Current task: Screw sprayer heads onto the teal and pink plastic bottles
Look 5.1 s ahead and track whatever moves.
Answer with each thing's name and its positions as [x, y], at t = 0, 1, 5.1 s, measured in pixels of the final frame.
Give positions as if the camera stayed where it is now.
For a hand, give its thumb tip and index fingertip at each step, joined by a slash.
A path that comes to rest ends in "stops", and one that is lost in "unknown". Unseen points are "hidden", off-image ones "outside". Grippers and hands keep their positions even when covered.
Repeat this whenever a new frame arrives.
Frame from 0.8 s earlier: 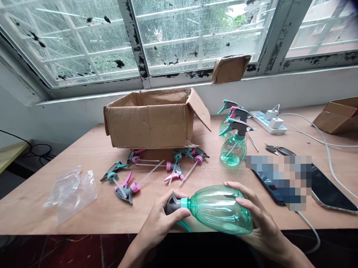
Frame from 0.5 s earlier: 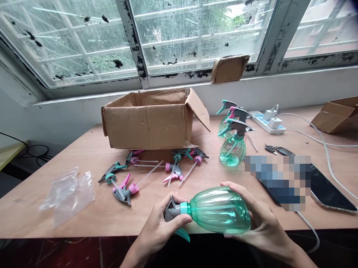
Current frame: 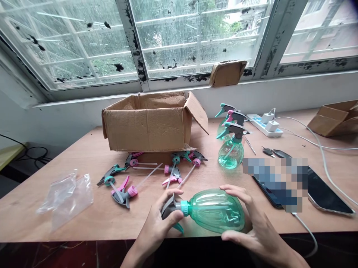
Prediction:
teal plastic bottle: [217, 211] [224, 179] [216, 164]
teal and grey sprayer head: [173, 208] [227, 154] [217, 140]
left hand: [182, 211]/[182, 195] [185, 205]/[187, 195] [192, 177]/[195, 173]
right hand: [223, 230]/[226, 192] [224, 189]/[235, 176] unknown

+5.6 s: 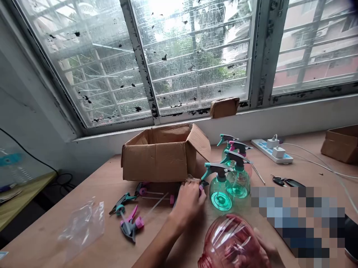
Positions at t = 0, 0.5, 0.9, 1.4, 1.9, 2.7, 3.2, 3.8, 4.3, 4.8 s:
pink plastic bottle: hidden [232, 244] [249, 228] [248, 225] [222, 231] [222, 238] [223, 247] [222, 243] [217, 238] [215, 246]
pink and grey sprayer head: [199, 185] [184, 227] [160, 210] [159, 216] [172, 227] [174, 229] [173, 229] [174, 224] [173, 222] [171, 222]
left hand: [202, 191]/[202, 186] [173, 237]/[174, 212] [168, 217]/[152, 193] [168, 221]/[160, 201] [185, 237]/[184, 222] [189, 237]/[183, 222] [189, 239]/[181, 215] [188, 236]/[180, 213] [186, 231]/[180, 208] [183, 231]/[177, 208]

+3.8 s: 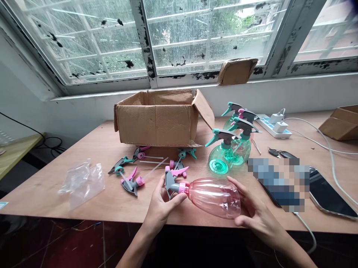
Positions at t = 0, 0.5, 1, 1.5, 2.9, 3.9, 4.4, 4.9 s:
pink plastic bottle: [215, 197] [212, 194] [212, 200] [216, 202] [218, 203] [199, 229] [206, 240] [203, 227]
pink and grey sprayer head: [173, 183] [172, 181] [171, 181] [173, 185] [174, 183] [158, 192] [149, 220] [151, 205]
left hand: [187, 193]/[178, 174] [185, 189]/[178, 171] [182, 188]/[175, 170] [185, 192]/[179, 173] [183, 192]/[186, 186] [170, 189]/[165, 193] [167, 213]/[160, 223] [169, 199]/[160, 208]
right hand: [235, 216]/[226, 178] [228, 212]/[235, 176] [237, 220]/[233, 178] [242, 217]/[224, 186] [227, 216]/[230, 191] [193, 266]/[213, 216] [202, 251]/[214, 217] [224, 262]/[211, 202]

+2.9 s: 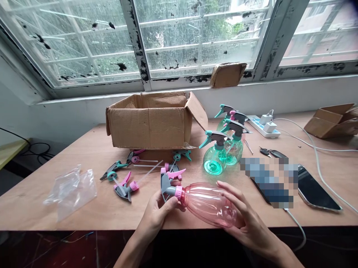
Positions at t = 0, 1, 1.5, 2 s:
pink plastic bottle: [213, 205] [195, 233] [202, 244] [198, 230]
pink and grey sprayer head: [169, 187] [152, 197] [142, 227] [144, 211]
left hand: [177, 196]/[181, 189] [164, 193]/[160, 198] [161, 218]/[154, 229] [163, 203]/[154, 214]
right hand: [222, 217]/[224, 193] outside/[208, 219] [198, 255]/[209, 220] [219, 265]/[206, 205]

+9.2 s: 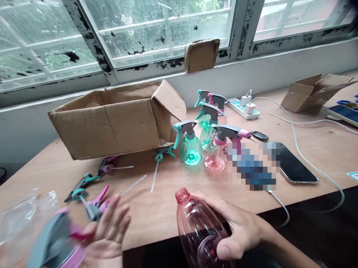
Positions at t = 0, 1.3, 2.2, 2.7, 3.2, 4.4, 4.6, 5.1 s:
pink plastic bottle: [201, 232] [203, 238] [209, 204] [204, 203] [202, 203] [204, 201] [202, 201] [200, 196]
pink and grey sprayer head: hidden [125, 197] [162, 206] [154, 207] [154, 211] [156, 216] stops
right hand: outside/[183, 200] [224, 254]/[187, 218] [215, 207]/[213, 190] [211, 227]/[205, 188] [213, 232]/[206, 170] [226, 218]/[212, 169] [231, 223]/[208, 170] [223, 219]/[208, 169]

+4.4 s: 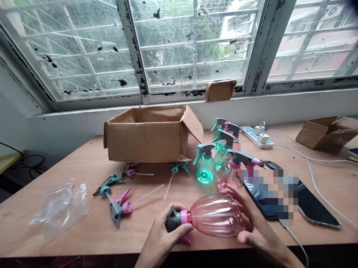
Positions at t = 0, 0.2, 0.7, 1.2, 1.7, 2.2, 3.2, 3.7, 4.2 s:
pink plastic bottle: [218, 216] [217, 215] [215, 210] [213, 211] [216, 216] [216, 216] [215, 215] [216, 218] [222, 223]
left hand: [194, 221]/[187, 215] [193, 219]/[187, 216] [191, 220]/[185, 214] [188, 215]/[183, 213] [190, 218]/[184, 216] [187, 215]/[184, 216] [186, 213]/[184, 216] [188, 219]/[184, 221] [192, 220]/[187, 222]
right hand: [240, 236]/[227, 188] [245, 239]/[223, 188] [237, 235]/[223, 187] [236, 224]/[225, 185] [239, 243]/[224, 187] [240, 241]/[223, 193] [231, 245]/[223, 192] [232, 245]/[222, 193] [242, 255]/[229, 200]

